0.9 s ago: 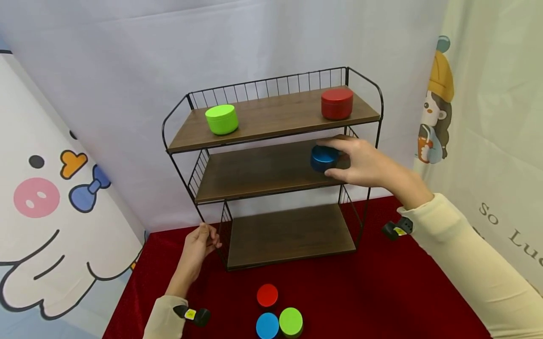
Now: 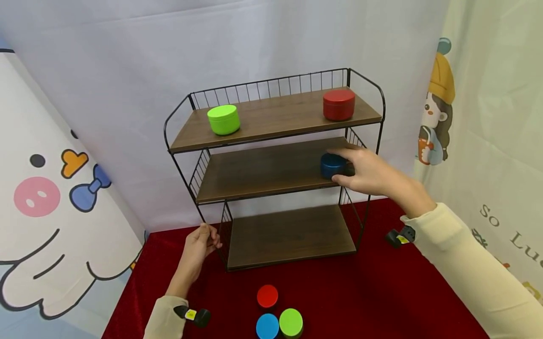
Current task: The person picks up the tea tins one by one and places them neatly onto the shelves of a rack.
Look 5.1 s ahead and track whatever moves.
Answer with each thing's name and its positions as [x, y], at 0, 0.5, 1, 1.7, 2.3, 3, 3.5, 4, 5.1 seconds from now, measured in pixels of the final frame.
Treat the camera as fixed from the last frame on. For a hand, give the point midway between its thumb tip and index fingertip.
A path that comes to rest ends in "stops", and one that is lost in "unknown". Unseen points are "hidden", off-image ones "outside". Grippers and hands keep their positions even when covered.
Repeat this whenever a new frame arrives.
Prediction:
lime green tea tin: [291, 323] [291, 323] [291, 323] [291, 323] [291, 323] [289, 323] [283, 261] [268, 203] [250, 174]
right hand: [324, 165] [330, 170] [309, 247] [294, 302] [283, 313] [284, 311] [277, 256] [265, 202] [250, 173]

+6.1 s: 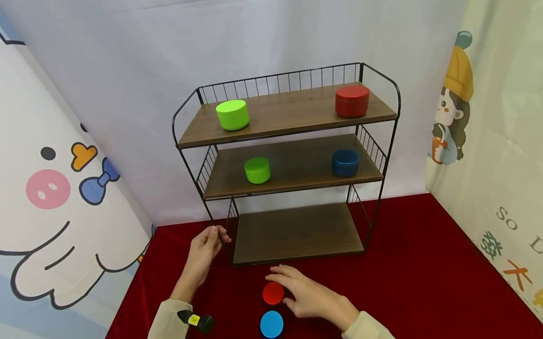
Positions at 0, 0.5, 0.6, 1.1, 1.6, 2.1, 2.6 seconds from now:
small red tea tin: [273, 294] [273, 296] [279, 286] [330, 238] stops
small light blue tea tin: [271, 325] [271, 325] [271, 325] [271, 325] [271, 325] [271, 325] [265, 308]
right hand: [272, 281] [271, 288] [276, 279] [321, 235] [322, 237] [273, 314] [259, 299]

